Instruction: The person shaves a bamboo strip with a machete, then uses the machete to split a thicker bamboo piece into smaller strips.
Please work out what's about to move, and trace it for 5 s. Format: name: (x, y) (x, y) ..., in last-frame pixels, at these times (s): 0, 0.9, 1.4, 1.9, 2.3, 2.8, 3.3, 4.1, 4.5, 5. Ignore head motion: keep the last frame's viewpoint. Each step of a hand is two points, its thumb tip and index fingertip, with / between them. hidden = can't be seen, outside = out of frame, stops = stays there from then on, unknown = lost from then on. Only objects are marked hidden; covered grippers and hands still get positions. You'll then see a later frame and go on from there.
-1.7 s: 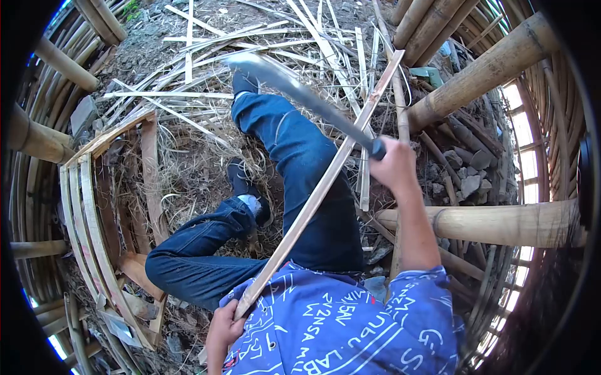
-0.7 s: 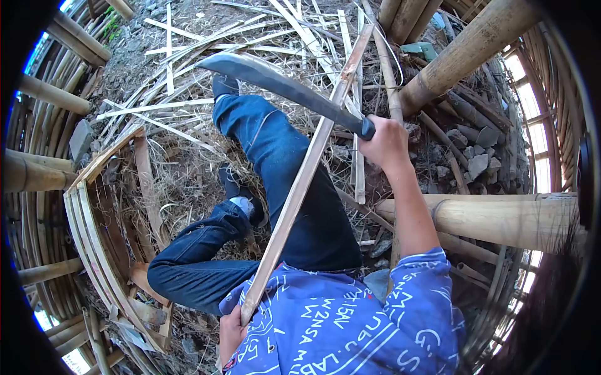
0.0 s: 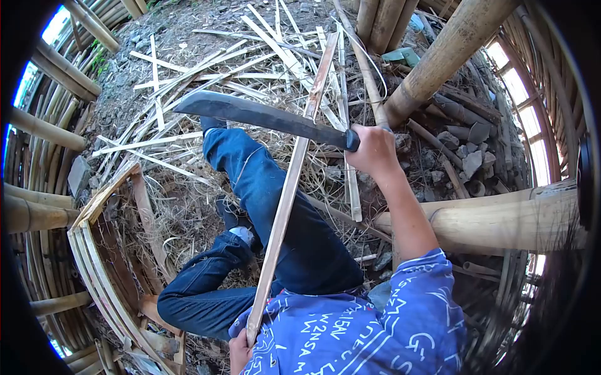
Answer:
machete with black handle: (274, 118) (261, 122) (264, 141) (269, 139) (272, 94) (277, 86) (319, 26) (232, 161) (228, 223) (233, 246)
long flat bamboo strip: (291, 183) hidden hidden hidden hidden hidden hidden hidden (305, 187) (305, 183)
right hand: (351, 142)/(355, 139) (337, 142)/(346, 142) (341, 143)/(344, 140) (346, 127)/(350, 123) (351, 105)/(353, 100) (354, 90)/(354, 83) (360, 62)/(365, 61) (323, 179)/(326, 173) (310, 218)/(315, 210) (310, 240)/(315, 230)

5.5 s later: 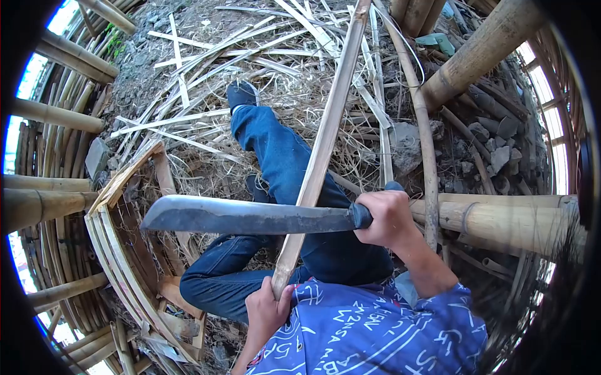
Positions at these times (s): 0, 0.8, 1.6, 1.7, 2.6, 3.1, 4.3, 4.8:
machete with black handle: (268, 218) (283, 162) (316, 53) (319, 43) (301, 85) (270, 223) (325, 79) (293, 130)
long flat bamboo strip: (325, 141) (334, 143) (336, 141) (337, 140) (343, 136) (335, 137) (338, 141) (344, 139)
left hand: (292, 284)/(276, 285) (305, 277)/(286, 282) (299, 285)/(282, 289) (297, 286)/(281, 291) (296, 283)/(277, 282) (306, 265)/(285, 270) (303, 277)/(284, 280) (304, 271)/(284, 270)
right hand: (358, 216)/(362, 206) (368, 168)/(373, 163) (383, 88)/(386, 86) (385, 80)/(389, 78) (366, 141)/(373, 141) (352, 229)/(357, 217) (394, 126)/(398, 126) (372, 175)/(375, 172)

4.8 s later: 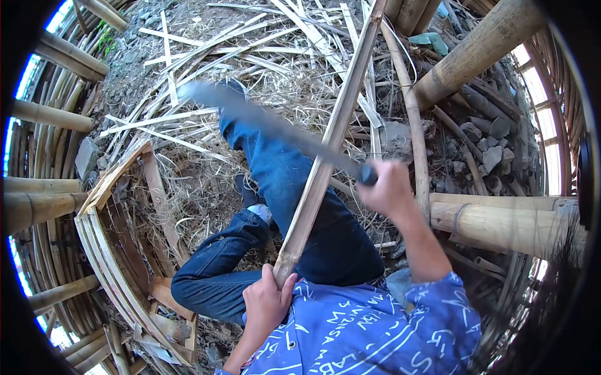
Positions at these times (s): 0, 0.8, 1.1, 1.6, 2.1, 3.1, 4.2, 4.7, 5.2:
machete with black handle: (282, 129) (294, 109) (307, 70) (316, 25) (368, 16) (263, 227) (344, 49) (254, 209) (285, 119)
long flat bamboo strip: (333, 139) (324, 151) (325, 147) (326, 141) (332, 151) (322, 140) (325, 144) (323, 152) (326, 154)
left hand: (294, 273)/(273, 273) (294, 275)/(276, 277) (296, 276)/(277, 280) (296, 280)/(277, 286) (288, 295)/(268, 300) (286, 281)/(288, 289) (290, 290)/(291, 283) (291, 285)/(285, 288) (293, 290)/(290, 284)
right hand: (362, 176)/(366, 173) (368, 150)/(372, 147) (376, 112)/(378, 108) (378, 73)/(385, 70) (392, 49)/(399, 51) (341, 216)/(348, 206) (370, 95)/(376, 97) (343, 228)/(345, 218) (373, 144)/(375, 139)

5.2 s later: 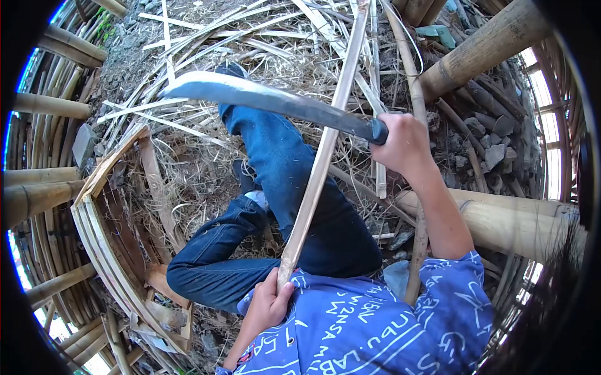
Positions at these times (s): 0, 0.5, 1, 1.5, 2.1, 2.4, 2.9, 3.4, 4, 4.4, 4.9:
machete with black handle: (286, 103) (358, 23) (339, 4) outside outside outside (395, 81) (229, 184) (242, 206) (262, 129) (288, 49)
long flat bamboo strip: (328, 141) (336, 142) (331, 130) (335, 133) (342, 146) (347, 155) (298, 108) (289, 107) (324, 117) (324, 120) (325, 130)
left hand: (289, 281)/(287, 274) (297, 282)/(288, 276) (295, 281)/(288, 275) (296, 285)/(284, 284) (287, 293)/(275, 288) (281, 298)/(271, 281) (269, 288)/(265, 279) (278, 266)/(262, 271) (294, 264)/(274, 265) (296, 265)/(275, 270) (294, 272)/(274, 277)
right hand: (377, 133)/(380, 127) (390, 59)/(393, 59) (380, 39)/(384, 38) (383, 28)/(391, 28) (393, 23)/(406, 29) (400, 27)/(415, 33) (387, 92)/(393, 95) (330, 199)/(333, 190) (330, 202)/(335, 194) (351, 147)/(359, 143) (365, 87)/(369, 81)

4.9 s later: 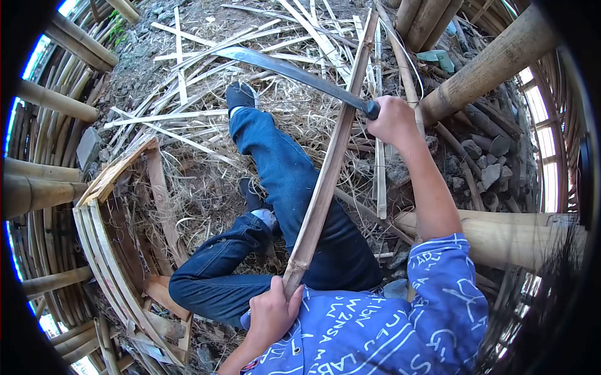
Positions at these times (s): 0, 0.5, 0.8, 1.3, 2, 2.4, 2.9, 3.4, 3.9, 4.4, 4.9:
machete with black handle: (302, 76) (325, 44) (327, 40) (326, 37) (302, 108) (263, 236) (298, 104) (290, 133) (259, 235) (286, 147) (323, 60)
long flat bamboo strip: (334, 155) (340, 161) (339, 157) (340, 158) (341, 145) (331, 152) (331, 153) (333, 142) (328, 133) (321, 135) (320, 143)
left hand: (302, 286)/(283, 289) (299, 296)/(279, 296) (300, 294)/(280, 297) (300, 295)/(279, 296) (299, 287)/(292, 284) (297, 285)/(301, 276) (301, 287)/(301, 278) (290, 292)/(287, 295) (295, 296)/(298, 287) (293, 292)/(300, 286) (289, 297)/(289, 285)
right hand: (371, 115)/(375, 110) (381, 83)/(388, 80) (381, 76)/(387, 71) (381, 72)/(387, 69) (360, 179)/(361, 173) (348, 230)/(352, 220) (377, 142)/(381, 138) (369, 170)/(373, 163) (334, 240)/(338, 227) (361, 165)/(365, 156) (377, 96)/(382, 91)

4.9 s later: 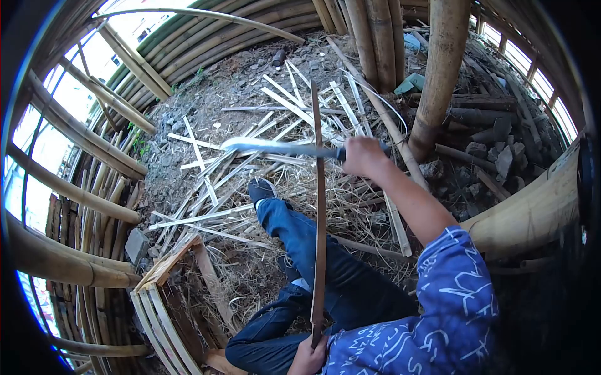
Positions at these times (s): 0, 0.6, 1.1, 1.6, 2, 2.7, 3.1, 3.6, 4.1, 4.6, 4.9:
machete with black handle: (300, 150) (309, 105) (335, 80) (369, 143) (390, 158) (292, 254) (292, 257) (295, 237) (289, 245) (306, 232) (309, 230)
long flat bamboo strip: (321, 214) (328, 213) (333, 208) (346, 208) (337, 211) (332, 211) (333, 212) (334, 216) (335, 214) (337, 218) (338, 222)
left hand: (322, 339)/(323, 331) (319, 337)/(319, 330) (318, 336)/(315, 330) (315, 347)/(309, 335) (320, 350)/(314, 345) (319, 342)/(320, 338) stops
right hand: (351, 160)/(355, 153) (343, 113)/(347, 107) (354, 100)/(365, 96) (370, 186)/(374, 189) (377, 208)/(379, 211) (357, 259)/(357, 248) (356, 249)/(358, 241) (353, 231)/(360, 224) (348, 240)/(355, 233) (365, 218)/(366, 210) (368, 216)/(367, 206)

